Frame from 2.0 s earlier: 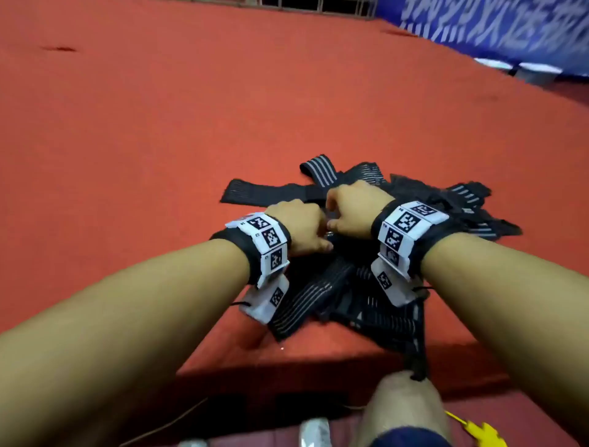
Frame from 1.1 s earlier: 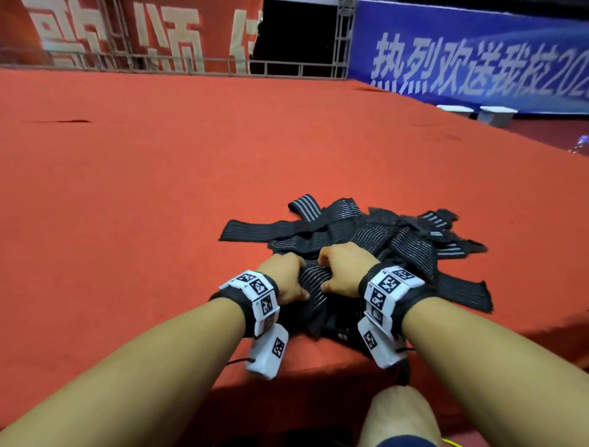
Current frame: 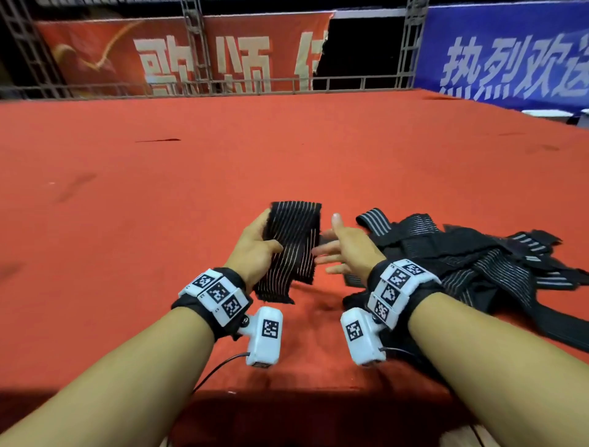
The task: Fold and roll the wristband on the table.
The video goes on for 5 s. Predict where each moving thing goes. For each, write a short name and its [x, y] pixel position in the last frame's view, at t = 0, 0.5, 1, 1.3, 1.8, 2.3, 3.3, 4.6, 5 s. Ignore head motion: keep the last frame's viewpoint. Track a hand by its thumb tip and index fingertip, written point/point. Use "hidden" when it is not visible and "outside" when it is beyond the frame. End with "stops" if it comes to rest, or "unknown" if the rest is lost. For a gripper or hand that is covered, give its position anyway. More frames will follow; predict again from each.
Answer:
black striped elastic wristband: [292, 244] [247, 279] [252, 351] [281, 380] [280, 344] [282, 340] [281, 329] [285, 370] [285, 370]
left hand: [277, 251]/[294, 217] [252, 273]/[247, 263] [236, 314]/[211, 314] [258, 338]/[248, 323] [266, 336]/[261, 278] [264, 283]/[259, 264] [265, 259]/[265, 257] [308, 263]/[309, 255] [407, 284]/[398, 268]
right hand: [331, 215]/[319, 235] [276, 292]/[278, 283] [307, 388]/[302, 369] [330, 438]/[331, 413] [300, 335]/[308, 328] [280, 303]/[283, 288] [288, 270]/[291, 266] [314, 265]/[317, 257] [418, 264]/[420, 261]

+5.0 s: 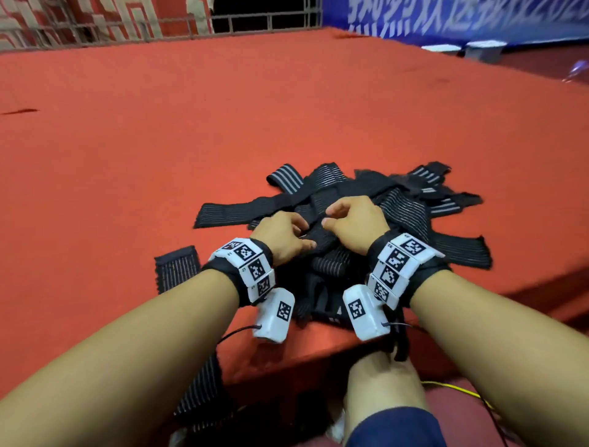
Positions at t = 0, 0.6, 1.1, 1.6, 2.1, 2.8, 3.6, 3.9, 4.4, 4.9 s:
black striped elastic wristband: hidden hidden [328, 230] [342, 250] [345, 244] [318, 240] [247, 238] [209, 231] [199, 253] [172, 357]
left hand: [316, 244]/[307, 228] [307, 224]/[313, 230] [322, 226]/[324, 223] [340, 212]/[338, 201] [340, 227]/[356, 223] [307, 218]/[321, 221] [240, 207]/[254, 203] [203, 218]/[227, 202] [130, 132]/[120, 101] [25, 129]/outside
right hand: [323, 220]/[326, 217] [323, 206]/[344, 207] [339, 210]/[356, 184] [345, 229]/[352, 215] [353, 194]/[360, 173] [371, 185]/[379, 180] [297, 161]/[286, 188] [251, 155]/[248, 164] [208, 184]/[186, 120] [184, 59]/[144, 28]

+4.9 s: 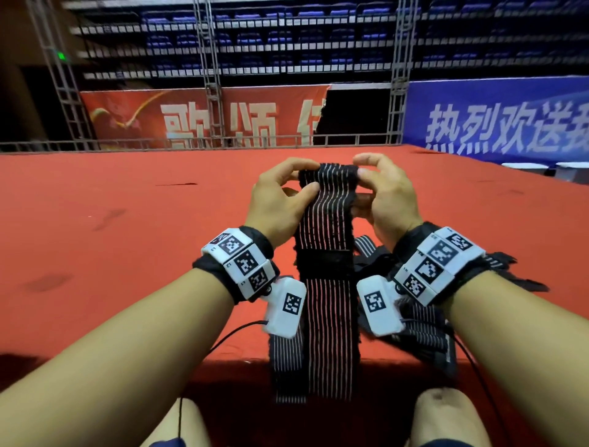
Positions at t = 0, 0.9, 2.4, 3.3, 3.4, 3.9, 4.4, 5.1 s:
black striped elastic wristband: [327, 267] [328, 284] [290, 311] [287, 335] [286, 336] [288, 340] [286, 334] [286, 333]
left hand: [314, 184]/[319, 167] [332, 178]/[335, 195] [282, 265]/[288, 263] [273, 279]/[270, 281] [272, 280]/[269, 280] [272, 283]/[266, 280] [271, 297]/[264, 293] [283, 332]/[269, 335]
right hand: [360, 171]/[349, 164] [323, 193]/[337, 166] [305, 263]/[312, 273] [293, 287]/[297, 286] [295, 289]/[295, 289] [295, 289]/[296, 289] [290, 297]/[296, 291] [295, 340]/[304, 334]

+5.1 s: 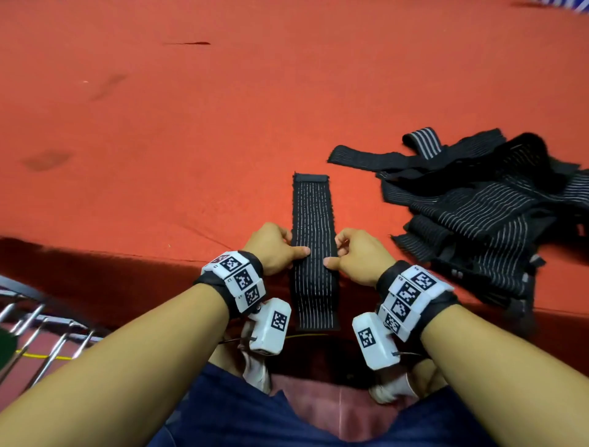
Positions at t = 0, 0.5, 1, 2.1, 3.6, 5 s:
black striped elastic wristband: [314, 251] [315, 239] [315, 213] stops
left hand: [310, 249]/[293, 251] [310, 218]/[308, 212] [311, 231]/[296, 186] [311, 228]/[305, 241] [309, 231]/[310, 229] [317, 236]/[317, 226]
right hand: [324, 260]/[336, 254] [320, 256]/[327, 244] [325, 217]/[341, 204] [334, 230]/[336, 230] [331, 241]/[335, 237] [337, 234]/[338, 227]

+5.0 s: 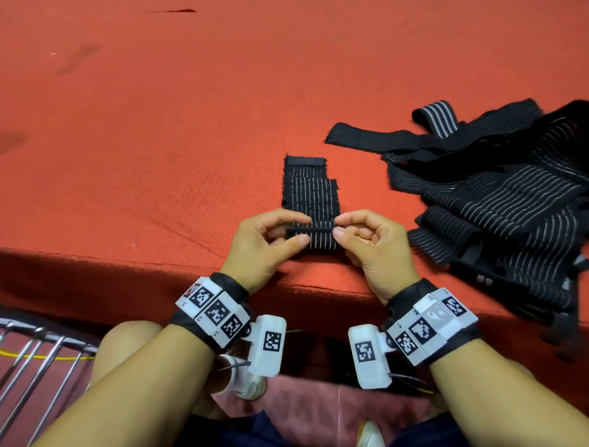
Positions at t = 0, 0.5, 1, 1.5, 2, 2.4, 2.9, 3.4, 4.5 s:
left hand: [310, 235]/[310, 222] [300, 233]/[307, 226] [310, 241]/[309, 231] [308, 235]/[310, 234] [312, 243]/[311, 226] [310, 242]/[306, 227] [316, 249]/[312, 235] [319, 261]/[318, 227] [314, 238]/[308, 232]
right hand: [335, 231]/[337, 222] [321, 252]/[319, 229] [324, 239]/[323, 235] [327, 235]/[324, 233] [333, 235]/[330, 226] [322, 250]/[322, 230] [325, 235]/[324, 235] [329, 235]/[325, 232] [324, 243]/[325, 224]

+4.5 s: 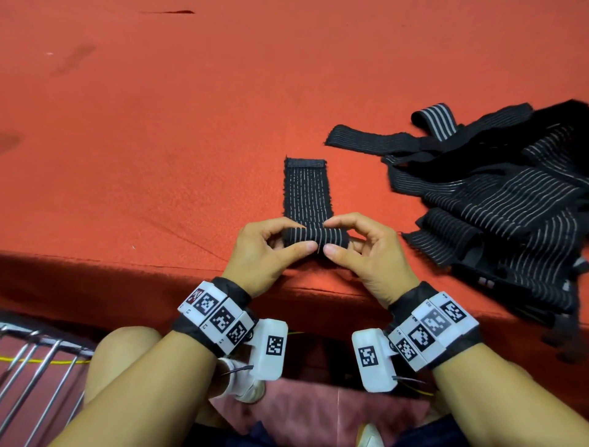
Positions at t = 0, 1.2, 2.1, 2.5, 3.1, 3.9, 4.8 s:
black striped elastic wristband: [310, 214] [310, 217] [311, 228] [311, 228] [313, 231] [312, 238] [313, 238]
left hand: [315, 241]/[309, 234] [313, 243]/[312, 232] [321, 252]/[316, 225] [314, 238]/[313, 227] [315, 240]/[314, 227] [317, 255]/[313, 224] [313, 252]/[314, 222]
right hand: [325, 246]/[326, 226] [323, 244]/[327, 226] [327, 233]/[328, 224] [322, 248]/[323, 223] [324, 249]/[324, 221] [324, 225]/[323, 223] [323, 225]/[321, 222]

